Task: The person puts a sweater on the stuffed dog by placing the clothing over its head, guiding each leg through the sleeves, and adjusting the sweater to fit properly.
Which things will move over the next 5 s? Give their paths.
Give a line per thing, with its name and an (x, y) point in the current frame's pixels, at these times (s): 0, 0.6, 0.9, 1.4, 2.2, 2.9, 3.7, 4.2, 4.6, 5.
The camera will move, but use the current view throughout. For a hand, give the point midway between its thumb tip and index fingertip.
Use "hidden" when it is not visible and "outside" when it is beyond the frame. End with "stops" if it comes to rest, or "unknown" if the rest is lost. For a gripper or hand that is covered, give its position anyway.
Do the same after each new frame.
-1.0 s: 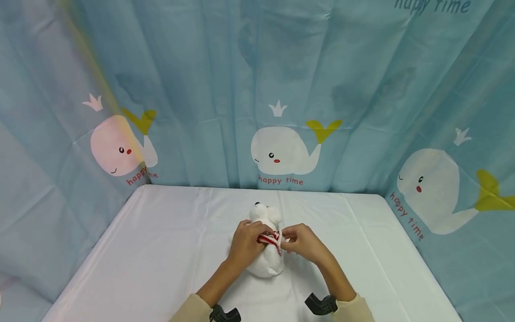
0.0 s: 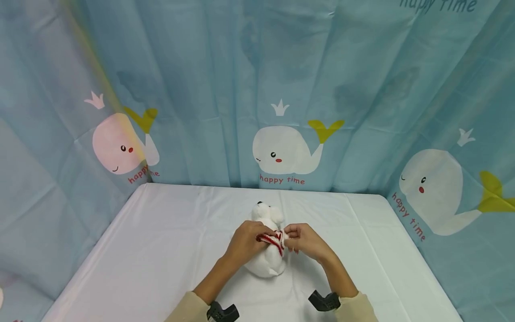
red and white striped sweater: (273, 241) (274, 242) (270, 240) (273, 240) (273, 235) (274, 229) (258, 225) (263, 230) (262, 231) (262, 227)
left hand: (266, 241) (267, 241) (246, 217) (248, 228) (246, 230) (251, 223) (246, 222) (258, 219) (260, 218) (255, 210)
right hand: (276, 243) (276, 245) (279, 246) (278, 245) (280, 236) (270, 224) (244, 246) (277, 228) (274, 236) (276, 239)

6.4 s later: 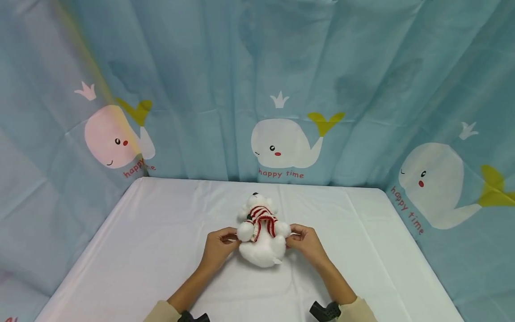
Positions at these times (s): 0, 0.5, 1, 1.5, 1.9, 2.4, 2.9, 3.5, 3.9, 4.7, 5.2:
red and white striped sweater: (262, 218) (259, 219) (261, 221) (261, 223) (258, 226) (263, 226) (266, 224) (262, 230) (264, 226) (261, 227) (252, 228)
left hand: (236, 238) (239, 244) (242, 244) (232, 249) (221, 246) (231, 244) (243, 242) (224, 240) (236, 241) (234, 239) (235, 222)
right hand: (278, 238) (275, 242) (276, 243) (280, 249) (286, 248) (287, 251) (280, 242) (291, 246) (284, 246) (285, 242) (280, 240)

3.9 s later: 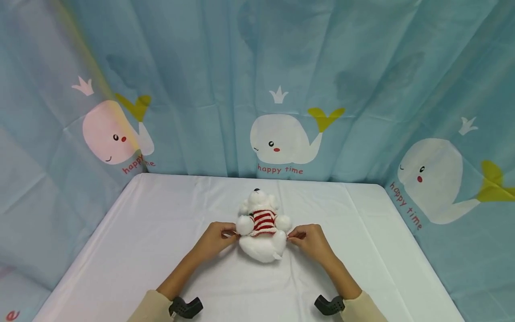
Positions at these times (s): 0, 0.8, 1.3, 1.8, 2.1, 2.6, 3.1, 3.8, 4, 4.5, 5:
white stuffed dog: (262, 226) (260, 227) (254, 228) (260, 224) (262, 210) (260, 221) (262, 226) (264, 230) (263, 230) (260, 230) (254, 231)
red and white striped sweater: (263, 222) (260, 223) (251, 224) (260, 224) (263, 226) (266, 240) (264, 205) (262, 207) (260, 208) (258, 207) (254, 210)
left hand: (236, 237) (233, 235) (234, 218) (247, 214) (248, 206) (250, 221) (251, 219) (255, 225) (254, 224) (244, 216) (246, 216)
right hand: (283, 242) (284, 238) (279, 236) (269, 220) (270, 211) (269, 218) (267, 215) (262, 202) (260, 204) (257, 213) (243, 230)

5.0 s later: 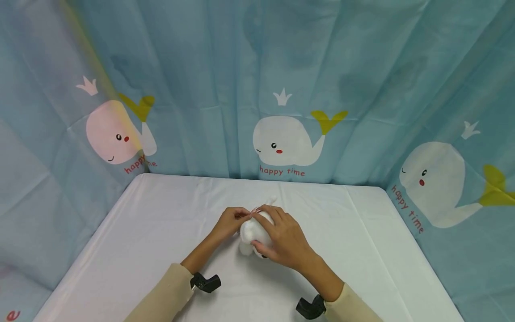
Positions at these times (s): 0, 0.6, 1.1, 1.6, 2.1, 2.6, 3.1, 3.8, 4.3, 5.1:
white stuffed dog: (256, 232) (256, 234) (264, 232) (267, 232) (267, 230) (266, 231) (267, 235) (265, 234) (267, 231) (264, 226)
red and white striped sweater: (256, 211) (257, 212) (264, 211) (265, 211) (266, 208) (270, 210) (272, 214) (265, 211) (262, 210) (266, 203)
left hand: (247, 217) (242, 214) (248, 213) (261, 232) (261, 228) (257, 232) (262, 233) (248, 238) (252, 238) (250, 229)
right hand: (246, 231) (245, 233) (280, 204) (277, 224) (280, 225) (280, 227) (285, 222) (276, 235) (271, 235) (273, 225)

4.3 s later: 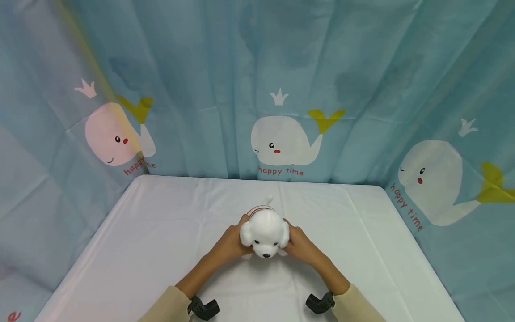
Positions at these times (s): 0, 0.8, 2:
white stuffed dog: (265, 231) (262, 225) (265, 219)
red and white striped sweater: (260, 209) (264, 203) (262, 198)
left hand: (250, 238) (248, 228) (249, 227)

